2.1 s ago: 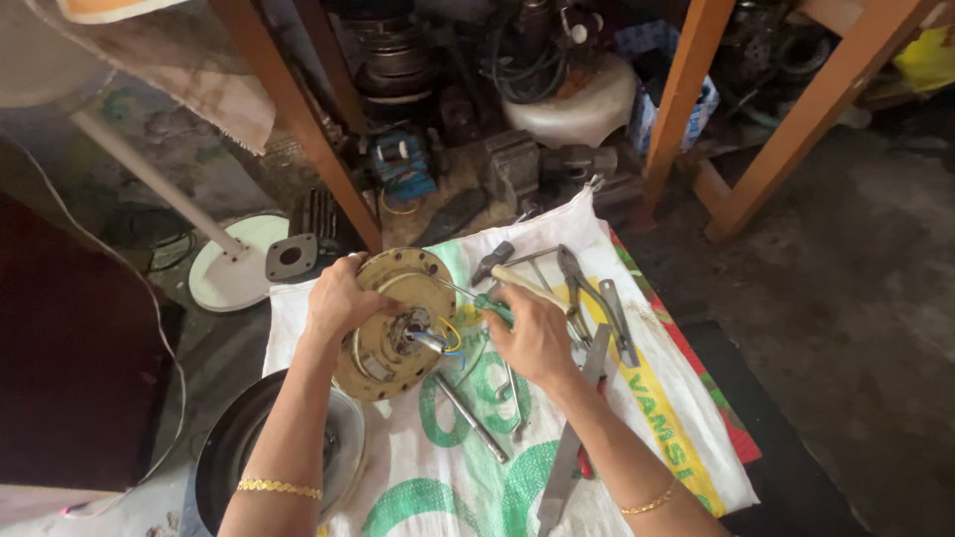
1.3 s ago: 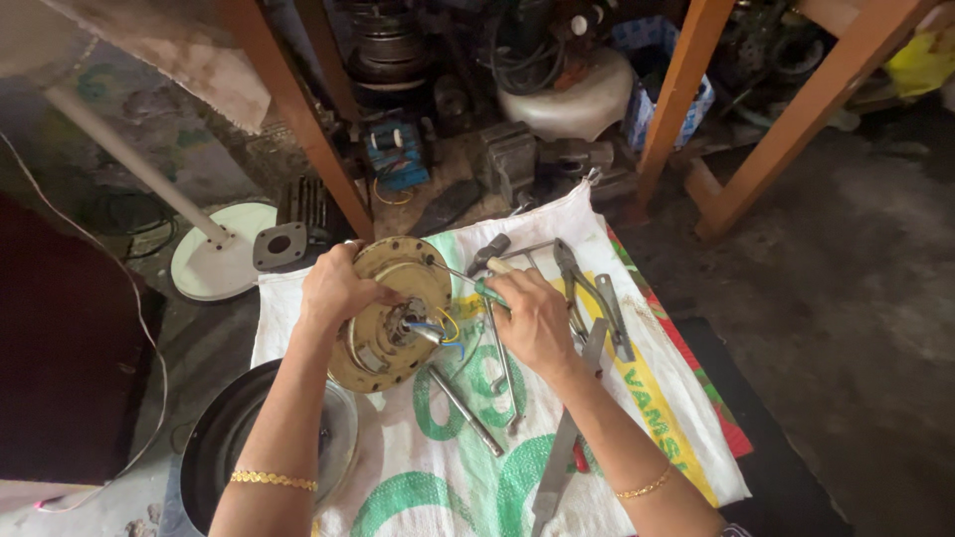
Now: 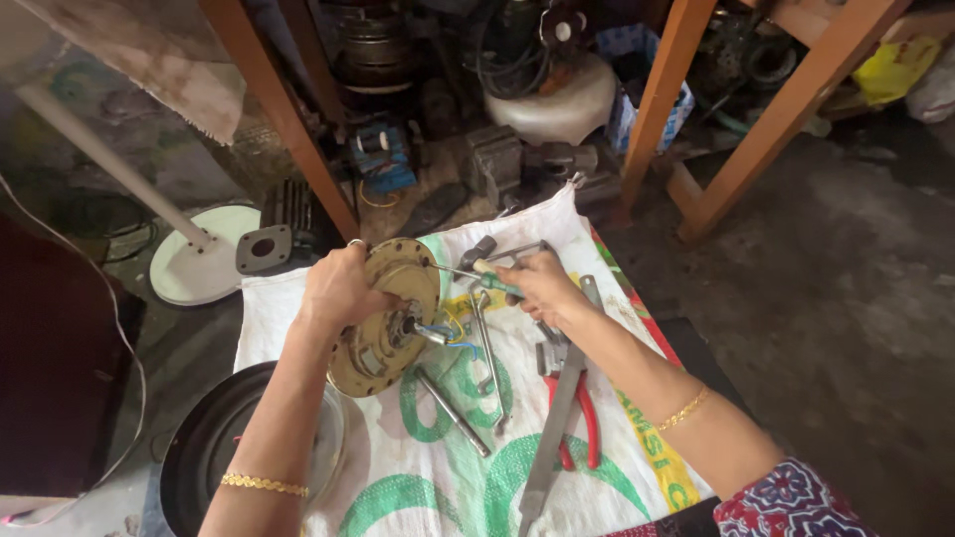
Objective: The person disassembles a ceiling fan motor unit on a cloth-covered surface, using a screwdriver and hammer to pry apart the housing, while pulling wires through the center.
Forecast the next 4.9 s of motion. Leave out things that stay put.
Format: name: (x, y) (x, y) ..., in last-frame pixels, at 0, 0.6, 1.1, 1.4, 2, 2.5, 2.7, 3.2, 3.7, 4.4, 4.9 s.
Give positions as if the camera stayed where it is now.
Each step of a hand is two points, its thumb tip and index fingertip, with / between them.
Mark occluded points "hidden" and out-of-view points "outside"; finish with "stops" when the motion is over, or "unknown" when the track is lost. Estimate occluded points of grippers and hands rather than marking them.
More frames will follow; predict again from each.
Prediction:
round ceiling fan motor housing: (380, 316) (384, 315) (388, 317) (387, 317) (390, 296) (381, 309) (386, 309) stops
green-handled screwdriver: (482, 279) (487, 280) (543, 248) (466, 256) (347, 237) (472, 251) (480, 298) (478, 297) (484, 286) (490, 285) (480, 294)
left hand: (401, 305)/(363, 265) (401, 307)/(369, 263) (403, 312)/(376, 247) (395, 317)/(329, 204) (389, 326)/(347, 241) (397, 297)/(375, 231) (397, 294)/(369, 236) (398, 294)/(367, 235) (399, 297)/(374, 244) (405, 301)/(377, 254) (403, 303)/(373, 259)
right hand: (494, 267)/(501, 281) (489, 294)/(510, 278) (546, 259)/(534, 265) (451, 258)/(448, 261) (342, 249)/(363, 239) (469, 272)/(489, 266) (491, 313)/(496, 294) (487, 311)/(496, 296) (498, 297)/(503, 288) (505, 271)/(510, 279) (489, 292)/(496, 300)

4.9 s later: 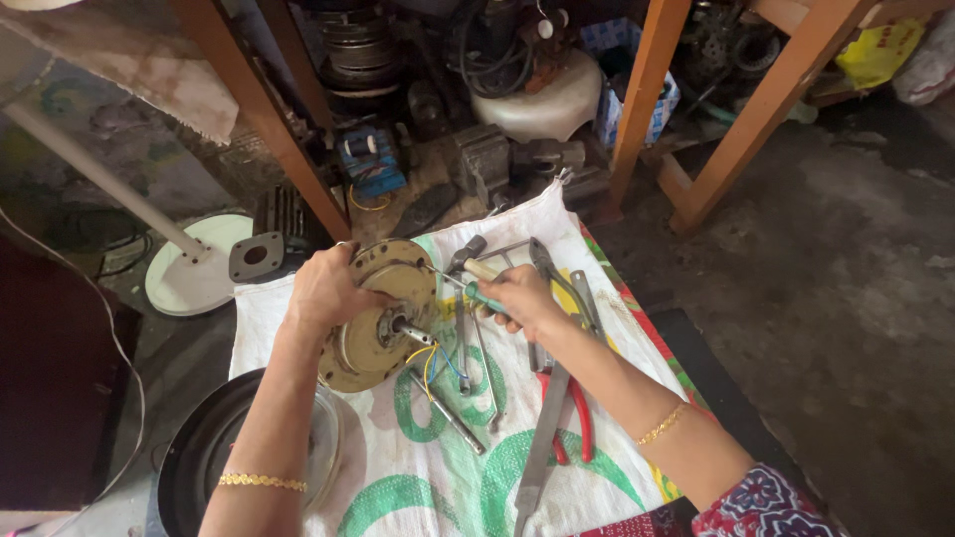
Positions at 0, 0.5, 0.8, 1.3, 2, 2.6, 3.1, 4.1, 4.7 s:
round ceiling fan motor housing: (376, 315) (376, 312) (373, 314) (378, 312) (387, 302) (419, 305) (381, 298) (375, 296) (370, 298)
green-handled screwdriver: (469, 291) (469, 283) (468, 283) (472, 283) (500, 298) (494, 362) stops
wooden-handled hammer: (491, 276) (491, 276) (491, 276) (491, 276) (491, 276) (491, 276) (484, 266) (447, 277) (456, 281)
left hand: (389, 303)/(357, 260) (394, 302)/(362, 254) (393, 305)/(358, 263) (396, 300)/(359, 259) (403, 305)/(383, 243) (431, 260)/(422, 255) (372, 239)/(365, 230) (389, 296)/(343, 225) (380, 294)/(339, 237)
right hand: (476, 289)/(484, 296) (475, 296)/(474, 275) (471, 288)/(473, 271) (471, 292)/(473, 270) (480, 307)/(485, 301) (495, 355)/(504, 343) (495, 283)/(498, 274) (447, 295)/(439, 312) (453, 304)/(445, 319)

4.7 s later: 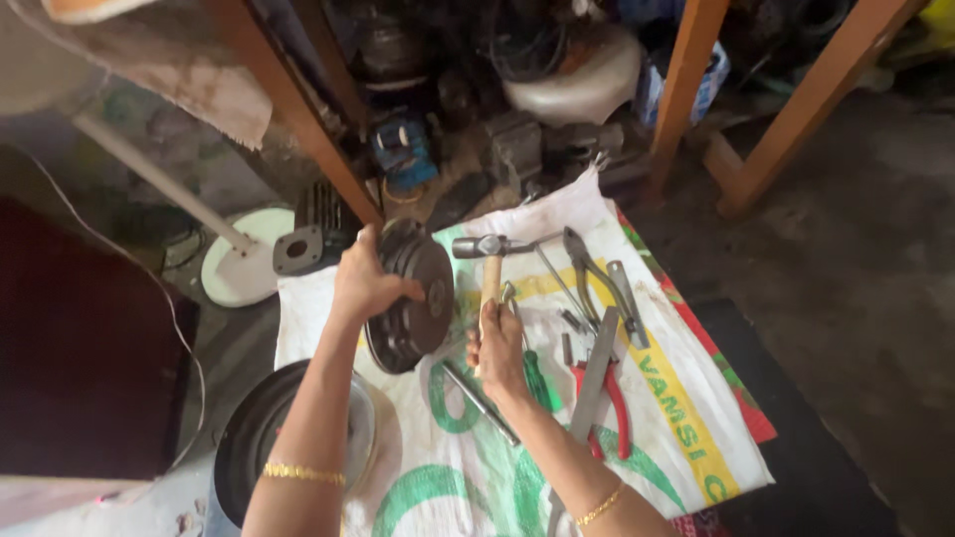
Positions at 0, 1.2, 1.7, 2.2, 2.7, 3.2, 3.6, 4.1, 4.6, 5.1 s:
wooden-handled hammer: (491, 279) (505, 326) (470, 271) (516, 255) (483, 280) (439, 345) (470, 323) (513, 266) stops
left hand: (416, 292)/(376, 235) (399, 273)/(354, 235) (399, 272)/(357, 233) (401, 274)/(359, 232) (399, 271)/(356, 241) (408, 273)/(353, 226) (409, 271)/(353, 227) (416, 251)/(347, 216) (389, 248)/(366, 225) (428, 254)/(409, 245)
right hand: (489, 301)/(481, 316) (506, 347)/(495, 362) (468, 289)/(462, 305) (509, 276)/(494, 289) (486, 302)/(474, 320) (456, 363)/(446, 386) (481, 344)/(466, 367) (527, 284)/(537, 282) (446, 322)/(454, 275) (524, 397)/(534, 361)

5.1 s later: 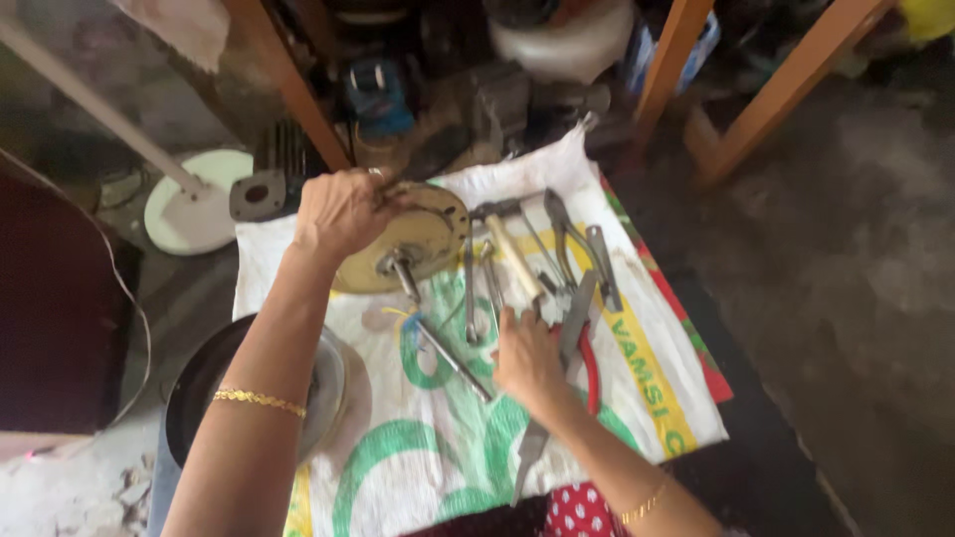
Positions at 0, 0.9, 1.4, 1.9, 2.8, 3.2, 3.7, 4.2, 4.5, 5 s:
round ceiling fan motor housing: (400, 239) (380, 233) (367, 240) (370, 246) (388, 246) (390, 248) (387, 248) (376, 260) (381, 264) (375, 251)
green-handled screwdriver: hidden (470, 210) (467, 213) (463, 213) (476, 211) (479, 212) (481, 213) (498, 187) (439, 220) (352, 159)
left hand: (409, 202)/(388, 192) (384, 235)/(357, 174) (380, 234)/(335, 175) (376, 243)/(346, 194) (400, 245)/(373, 174) (403, 244)/(373, 179) (409, 246)/(374, 179) (387, 259)/(335, 193) (391, 266)/(320, 177) (392, 283)/(313, 221)
right hand: (500, 354)/(511, 319) (478, 231)/(488, 217) (476, 229)/(481, 218) (471, 230)/(476, 223) (479, 230)/(480, 213) (477, 228)/(479, 209) (481, 227)/(488, 211) (486, 197)/(485, 199) (432, 220)/(430, 221) (358, 200)/(361, 167)

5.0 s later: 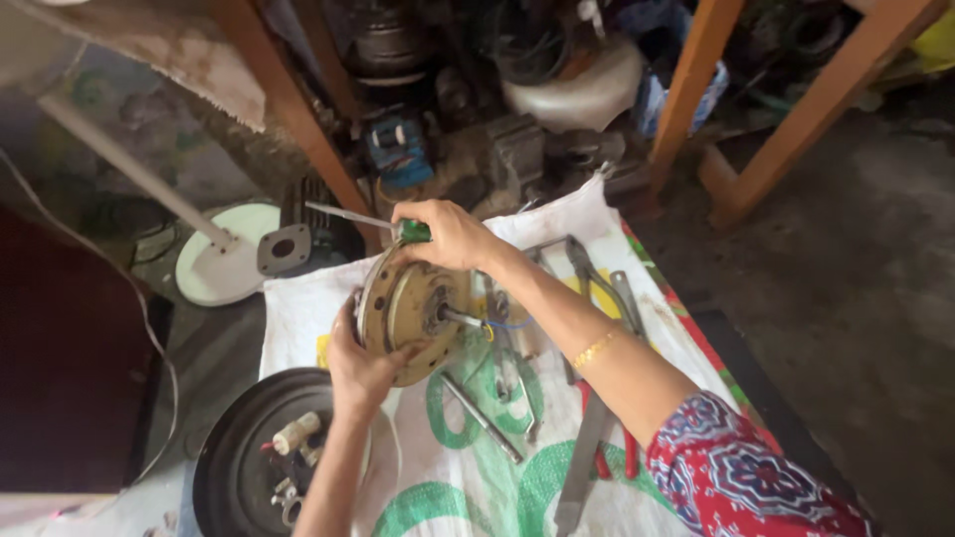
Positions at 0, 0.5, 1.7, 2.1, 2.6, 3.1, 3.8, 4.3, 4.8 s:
round ceiling fan motor housing: (412, 312) (427, 314) (425, 315) (423, 314) (422, 313) (422, 313) (423, 317) (432, 313) (432, 311)
green-handled screwdriver: (392, 227) (499, 216) (520, 282) (521, 283) (520, 283) (520, 281) (523, 282) (532, 285) (525, 277)
left hand: (427, 342)/(354, 284) (435, 312)/(409, 250) (432, 312)/(401, 249) (429, 310)/(400, 249) (430, 311)/(402, 250) (430, 311)/(399, 249) (436, 318)/(401, 252) (447, 316)/(414, 242) (446, 316)/(412, 238)
right hand: (396, 263)/(399, 232) (485, 239)/(501, 208) (539, 303)/(532, 296) (540, 302)/(535, 296) (538, 301)/(533, 295) (539, 300)/(534, 295) (540, 311)/(530, 296) (544, 310)/(532, 293) (546, 301)/(528, 279)

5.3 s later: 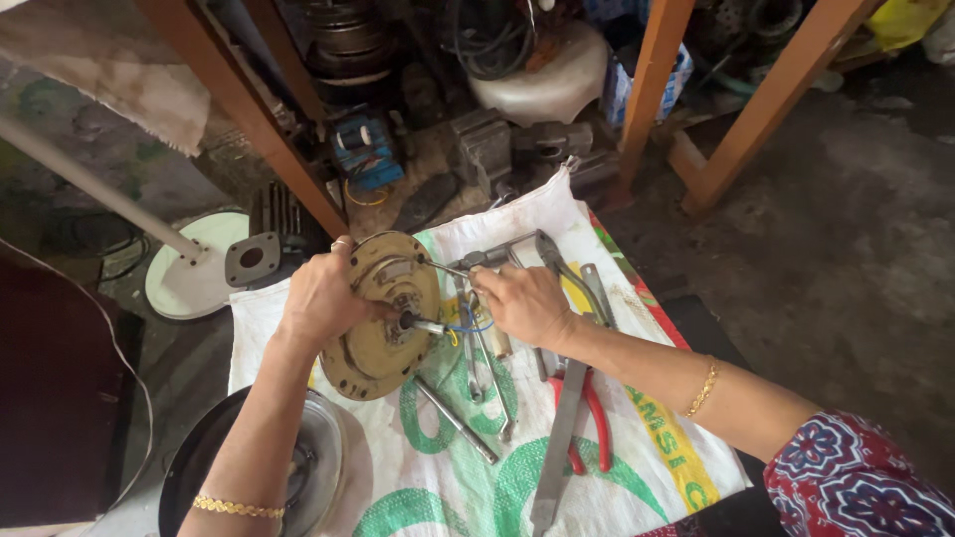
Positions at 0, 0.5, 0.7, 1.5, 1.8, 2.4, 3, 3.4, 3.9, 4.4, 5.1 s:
round ceiling fan motor housing: (379, 316) (363, 335) (371, 335) (358, 322) (368, 325) (368, 318) (368, 321) (357, 327) (362, 326) (363, 328) (381, 329)
green-handled screwdriver: (472, 276) (522, 241) (446, 243) (323, 249) (320, 272) (479, 296) (467, 287) (464, 280) (467, 284) (465, 286) (496, 286)
left hand: (392, 317)/(347, 243) (376, 343)/(325, 278) (382, 354)/(310, 262) (388, 373)/(294, 300) (383, 341)/(352, 279) (373, 304)/(335, 248) (372, 312)/(331, 256) (370, 320)/(335, 257) (379, 320)/(340, 273) (378, 316)/(337, 275) (392, 303)/(356, 270)
right hand: (480, 291)/(476, 279) (509, 270)/(520, 252) (440, 261)/(434, 263) (336, 274)/(344, 257) (338, 288)/(338, 275) (485, 308)/(490, 288) (474, 298)/(479, 290) (492, 299)/(467, 278) (478, 301)/(469, 281) (475, 315)/(476, 294) (481, 298)/(493, 281)

